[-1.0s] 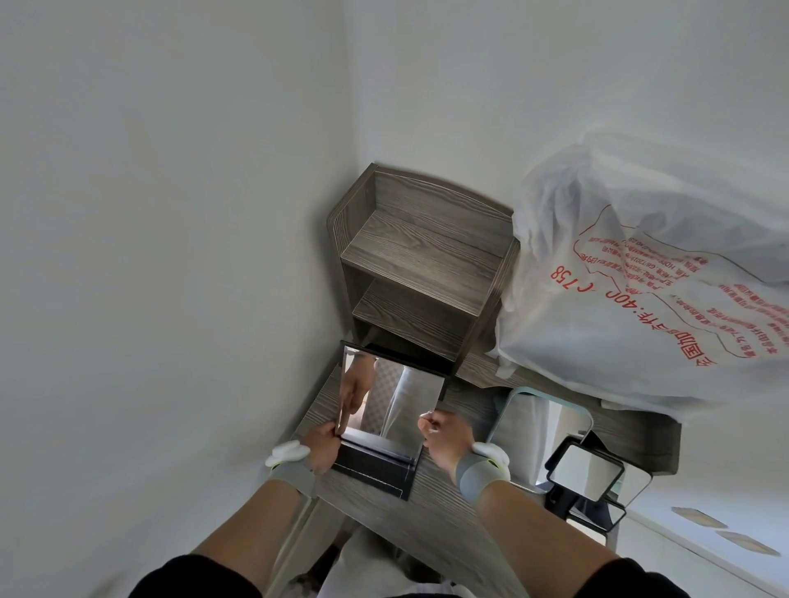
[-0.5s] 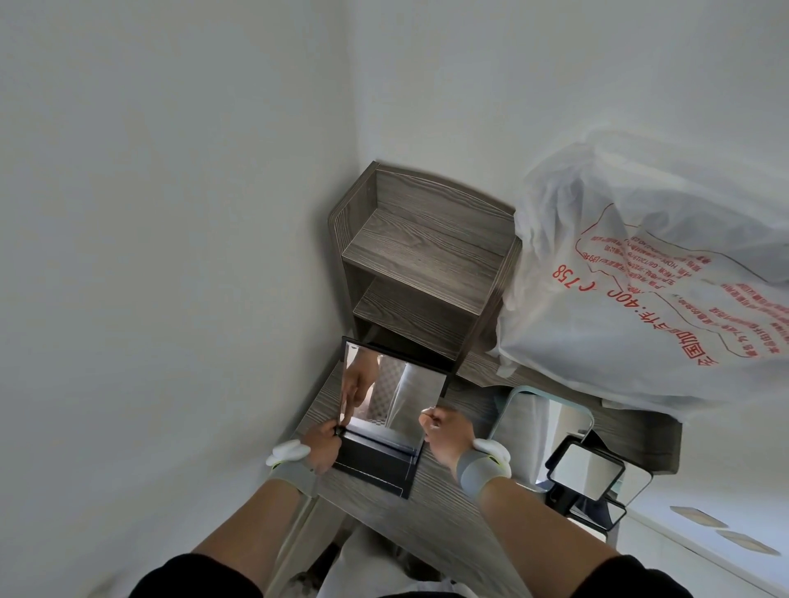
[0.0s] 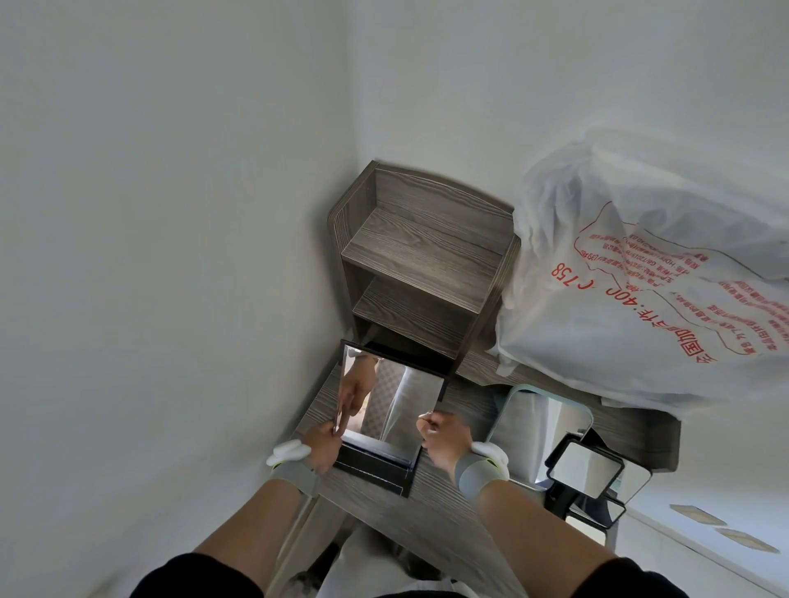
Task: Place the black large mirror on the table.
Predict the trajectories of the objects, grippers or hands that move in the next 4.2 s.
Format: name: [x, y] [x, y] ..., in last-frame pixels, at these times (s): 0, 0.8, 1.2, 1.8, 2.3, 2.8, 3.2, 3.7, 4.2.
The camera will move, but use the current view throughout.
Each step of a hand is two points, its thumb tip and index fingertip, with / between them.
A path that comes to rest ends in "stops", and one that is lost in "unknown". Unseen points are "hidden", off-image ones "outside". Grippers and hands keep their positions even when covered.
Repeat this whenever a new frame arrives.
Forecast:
left hand: [336, 430]/[343, 433] [339, 444]/[345, 438] [338, 414]/[344, 425] [353, 334]/[358, 356] [358, 334]/[359, 363] [359, 327]/[362, 351] [359, 330]/[372, 352] [369, 336]/[357, 336] [366, 341]/[361, 347]
right hand: [419, 423]/[411, 426] [419, 429]/[412, 438] [417, 427]/[417, 433] [438, 369]/[427, 405] [437, 371]/[427, 409] [442, 360]/[429, 397] [452, 369]/[434, 397] [475, 392]/[458, 402] [468, 401]/[454, 407]

